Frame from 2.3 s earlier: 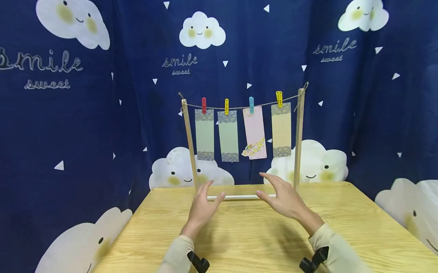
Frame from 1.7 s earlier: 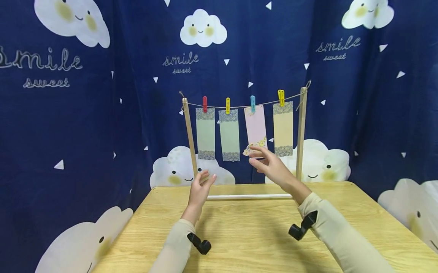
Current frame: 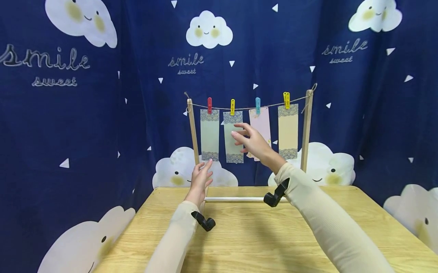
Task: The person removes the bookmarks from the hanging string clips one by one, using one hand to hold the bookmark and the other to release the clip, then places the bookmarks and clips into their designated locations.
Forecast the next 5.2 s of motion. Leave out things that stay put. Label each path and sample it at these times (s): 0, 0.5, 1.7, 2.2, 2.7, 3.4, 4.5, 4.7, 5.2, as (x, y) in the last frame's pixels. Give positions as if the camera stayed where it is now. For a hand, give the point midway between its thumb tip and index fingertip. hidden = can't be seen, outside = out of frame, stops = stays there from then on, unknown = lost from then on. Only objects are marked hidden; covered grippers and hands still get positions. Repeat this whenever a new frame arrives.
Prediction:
red clothespin: (209, 105) (209, 105) (209, 105) (215, 103) (215, 102) (213, 103) (214, 101) stops
right hand: (235, 128) (230, 124) (217, 109) (214, 103) (216, 96) (211, 101) (219, 93) stops

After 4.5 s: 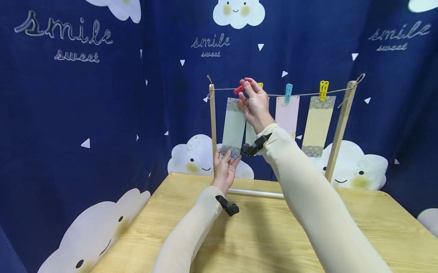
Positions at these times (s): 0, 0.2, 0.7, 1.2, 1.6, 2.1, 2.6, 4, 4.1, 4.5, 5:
pale green bookmark with patterned ends: (233, 128) (233, 128) (231, 132) (230, 139) (230, 143) (229, 149) (230, 159) (228, 197) (228, 199) (228, 212) (225, 217)
red clothespin: (240, 89) (240, 88) (243, 86) (246, 98) (251, 109) (259, 124) (270, 139) (279, 170) (279, 172) (287, 180) (297, 201)
left hand: (229, 148) (229, 149) (227, 152) (225, 158) (225, 162) (222, 169) (223, 179) (222, 207) (223, 210) (225, 220) (224, 227)
right hand: (246, 80) (247, 79) (250, 78) (251, 88) (257, 98) (263, 116) (272, 130) (278, 163) (279, 164) (285, 173) (293, 194)

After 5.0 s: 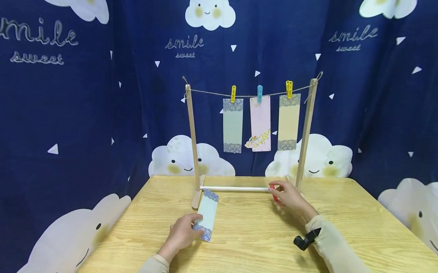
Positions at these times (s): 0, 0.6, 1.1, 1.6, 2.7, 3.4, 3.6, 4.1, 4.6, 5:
red clothespin: (274, 193) (280, 198) (278, 200) (279, 200) (279, 205) stops
left hand: (206, 224) (207, 231) (207, 232) (207, 230) (209, 171) (213, 159) (216, 155) (222, 146) (228, 140) (233, 143)
right hand: (270, 187) (278, 200) (275, 202) (275, 198) (266, 146) (258, 130) (257, 124) (249, 104) (241, 87) (238, 87)

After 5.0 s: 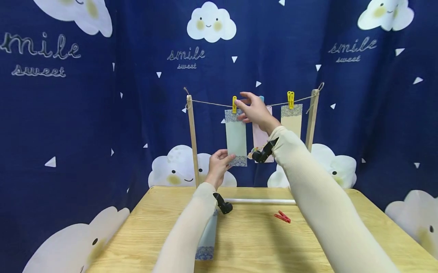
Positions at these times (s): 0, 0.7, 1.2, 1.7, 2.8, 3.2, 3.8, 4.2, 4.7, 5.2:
pale green bookmark with patterned ends: (236, 138) (233, 140) (232, 137) (230, 135) (225, 152) (228, 158) (225, 169) (222, 178) (218, 193) (216, 207)
yellow clothespin: (235, 105) (236, 106) (238, 103) (241, 96) (248, 117) (255, 126) (253, 142) (256, 150) (262, 162) (269, 176)
left hand: (235, 153) (231, 153) (232, 150) (230, 149) (225, 166) (226, 173) (223, 184) (220, 193) (214, 202) (211, 210)
right hand: (239, 97) (236, 102) (241, 99) (246, 93) (252, 113) (257, 121) (256, 136) (259, 144) (265, 155) (271, 172)

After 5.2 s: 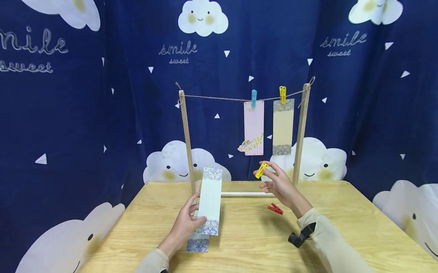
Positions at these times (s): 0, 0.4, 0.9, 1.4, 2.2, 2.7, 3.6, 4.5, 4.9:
pale green bookmark with patterned ends: (209, 201) (206, 212) (205, 222) (202, 227) stops
yellow clothespin: (261, 171) (270, 183) (282, 192) (288, 192) (285, 200) (287, 204) (286, 209) stops
left hand: (205, 205) (202, 213) (204, 222) (203, 227) (203, 235) (203, 236) (201, 216) (210, 181) (214, 174)
right hand: (264, 166) (272, 178) (283, 186) (286, 190) (285, 201) (284, 205) (285, 192) (281, 163) (276, 153)

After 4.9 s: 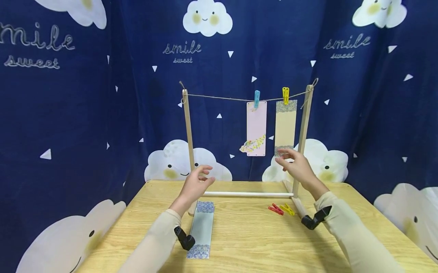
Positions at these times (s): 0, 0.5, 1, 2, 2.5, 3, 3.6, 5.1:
pink floral bookmark: (256, 129) (256, 129) (256, 129) (256, 129) (254, 131) (253, 133) (251, 131) (241, 141)
light blue clothespin: (257, 99) (257, 99) (257, 99) (257, 99) (257, 100) (258, 104) (260, 97) (266, 109)
left hand: (216, 173) (224, 165) (229, 154) (247, 149) (250, 150) (249, 152) (248, 150) (236, 162)
right hand: (278, 154) (274, 141) (272, 126) (264, 92) (258, 91) (262, 97) (269, 92) (270, 99)

